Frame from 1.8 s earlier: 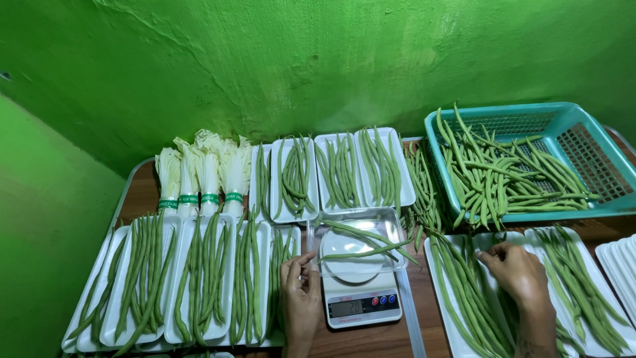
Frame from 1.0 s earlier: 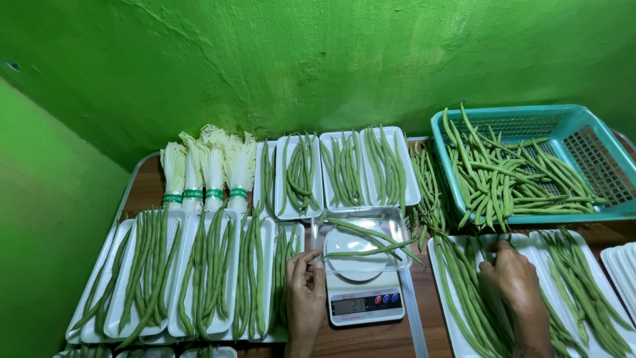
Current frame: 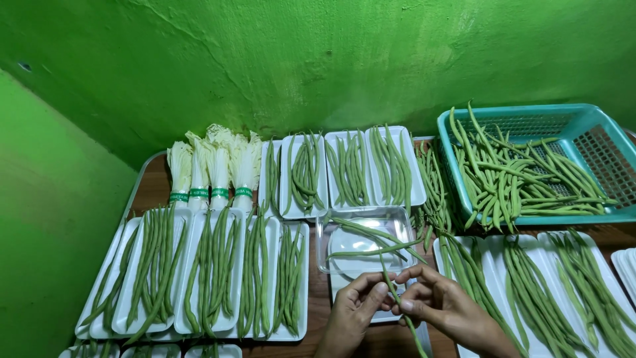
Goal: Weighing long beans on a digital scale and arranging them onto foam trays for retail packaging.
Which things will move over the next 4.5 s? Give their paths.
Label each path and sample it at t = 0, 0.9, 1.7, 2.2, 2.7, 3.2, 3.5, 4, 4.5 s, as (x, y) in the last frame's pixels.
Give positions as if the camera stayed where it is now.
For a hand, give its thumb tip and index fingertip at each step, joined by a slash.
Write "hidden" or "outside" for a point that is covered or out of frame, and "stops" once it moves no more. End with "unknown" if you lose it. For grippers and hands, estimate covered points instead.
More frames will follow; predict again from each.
green long bean: hidden hidden (505, 195) (513, 237) (386, 292) (393, 271) (384, 266) (372, 233) (372, 233)
left hand: (387, 286)/(398, 278) (329, 268)/(335, 255) (332, 268)/(339, 256) (352, 272)/(374, 275) (352, 271)/(364, 281) (378, 293)/(382, 285) (347, 279)/(351, 272) (324, 265)/(321, 254) (322, 265)/(321, 255)
right hand: (402, 303)/(397, 284) (516, 215)/(510, 200) (501, 208)/(505, 192) (582, 227)/(594, 228) (446, 312)/(445, 312) (399, 289)/(383, 272) (435, 279)/(421, 251) (423, 253)/(417, 229) (417, 261)/(413, 240)

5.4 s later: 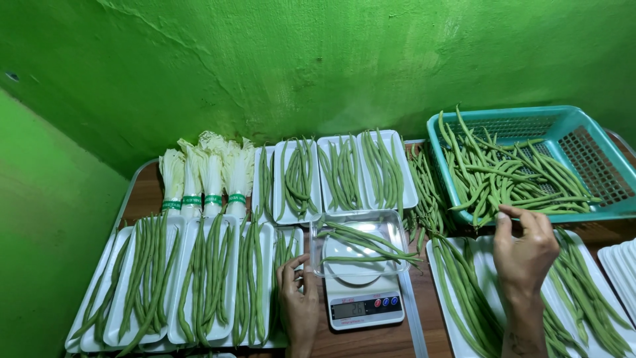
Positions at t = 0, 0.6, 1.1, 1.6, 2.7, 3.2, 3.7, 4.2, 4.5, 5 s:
green long bean: (495, 204) (388, 272) (382, 282) (333, 265) (375, 260) (375, 260) (375, 260) hidden hidden hidden
green long bean: hidden hidden hidden hidden hidden (477, 198) (518, 201) (385, 256) (385, 251) (369, 259)
left hand: (308, 269)/(308, 260) (353, 276)/(371, 268) (374, 295)/(381, 276) (348, 276)/(342, 258) (340, 277)/(337, 259) (340, 277)/(339, 260) (343, 277)/(344, 261) (347, 280)/(348, 269) (342, 277)/(343, 264) (340, 276)/(341, 262)
right hand: (503, 216)/(504, 207) (429, 251)/(424, 244) (412, 245)/(410, 248) (390, 277)/(378, 269) (443, 199)/(463, 186) (459, 214)/(465, 201) (567, 217)/(567, 217) (440, 233)/(432, 225) (421, 245)/(418, 224) (397, 229)/(395, 202)

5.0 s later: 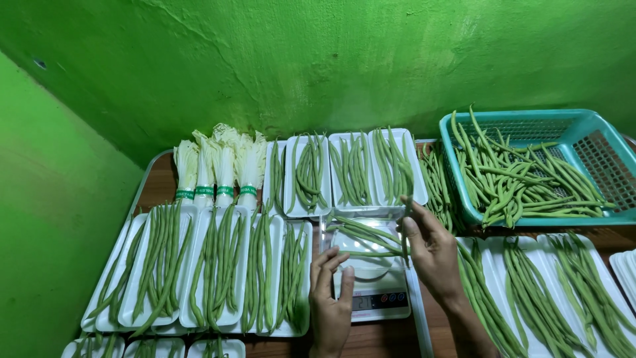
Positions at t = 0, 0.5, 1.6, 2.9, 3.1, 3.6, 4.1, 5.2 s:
green long bean: hidden hidden (533, 192) (393, 239) (377, 235) stops
green long bean: hidden hidden hidden hidden hidden hidden (514, 199) (421, 269)
left hand: (349, 269)/(350, 256) (323, 266)/(329, 256) (311, 266)/(317, 256) (333, 267)/(336, 262) (317, 265)/(322, 257) (310, 267)/(315, 257) (311, 268)/(317, 258) (376, 297)/(382, 293)
right hand: (406, 225)/(406, 198) (488, 208)/(481, 192) (544, 201)/(546, 194) (441, 236)/(437, 230) (412, 246)/(418, 219) (481, 221)/(484, 207) (527, 199)/(525, 195) (491, 234)/(490, 230)

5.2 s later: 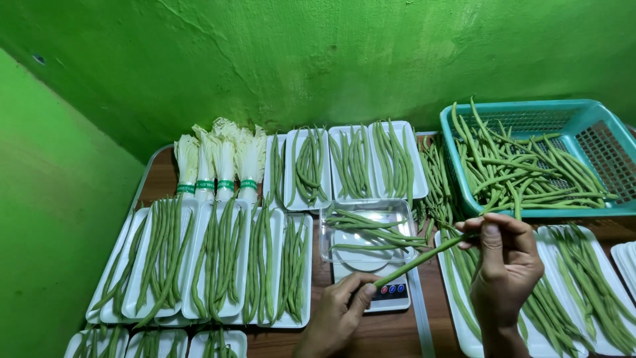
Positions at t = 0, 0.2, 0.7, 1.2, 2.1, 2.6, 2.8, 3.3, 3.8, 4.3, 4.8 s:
green long bean: (419, 260) (384, 257) (374, 228) (376, 228) (376, 228) (376, 228) (376, 228) hidden hidden hidden hidden
green long bean: hidden hidden hidden hidden (501, 198) (499, 227) (438, 250) (382, 241) (373, 223) stops
left hand: (374, 287)/(381, 283) (359, 276)/(362, 273) (300, 257)/(287, 237) (298, 260)/(292, 241) (304, 259)/(301, 243) (322, 264)/(325, 246) (358, 275)/(366, 260) (352, 269)/(356, 256) (297, 259)/(289, 240) (300, 259)/(300, 243) (305, 260)/(306, 246)
right hand: (489, 224)/(488, 219) (420, 257)/(412, 234) (404, 241)/(399, 213) (484, 230)/(486, 216) (505, 203)/(508, 193) (570, 202)/(574, 198) (500, 215)/(498, 207) (415, 247)/(408, 229) (413, 225)/(415, 205) (464, 223)/(460, 211) (513, 226)/(503, 192)

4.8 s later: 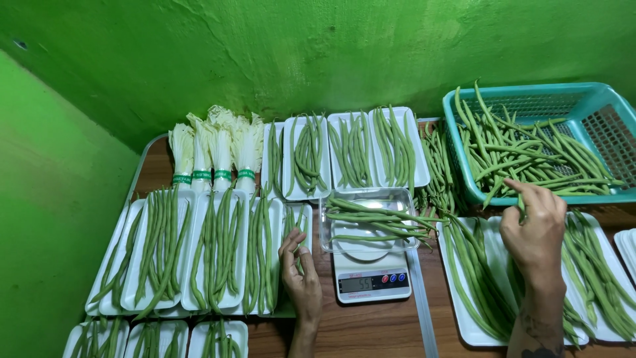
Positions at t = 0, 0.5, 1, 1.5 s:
green long bean: hidden (533, 173) (443, 186) (383, 225)
right hand: (517, 213)/(508, 179) (545, 174)/(552, 169) (449, 192)/(441, 169) (447, 205)/(442, 184)

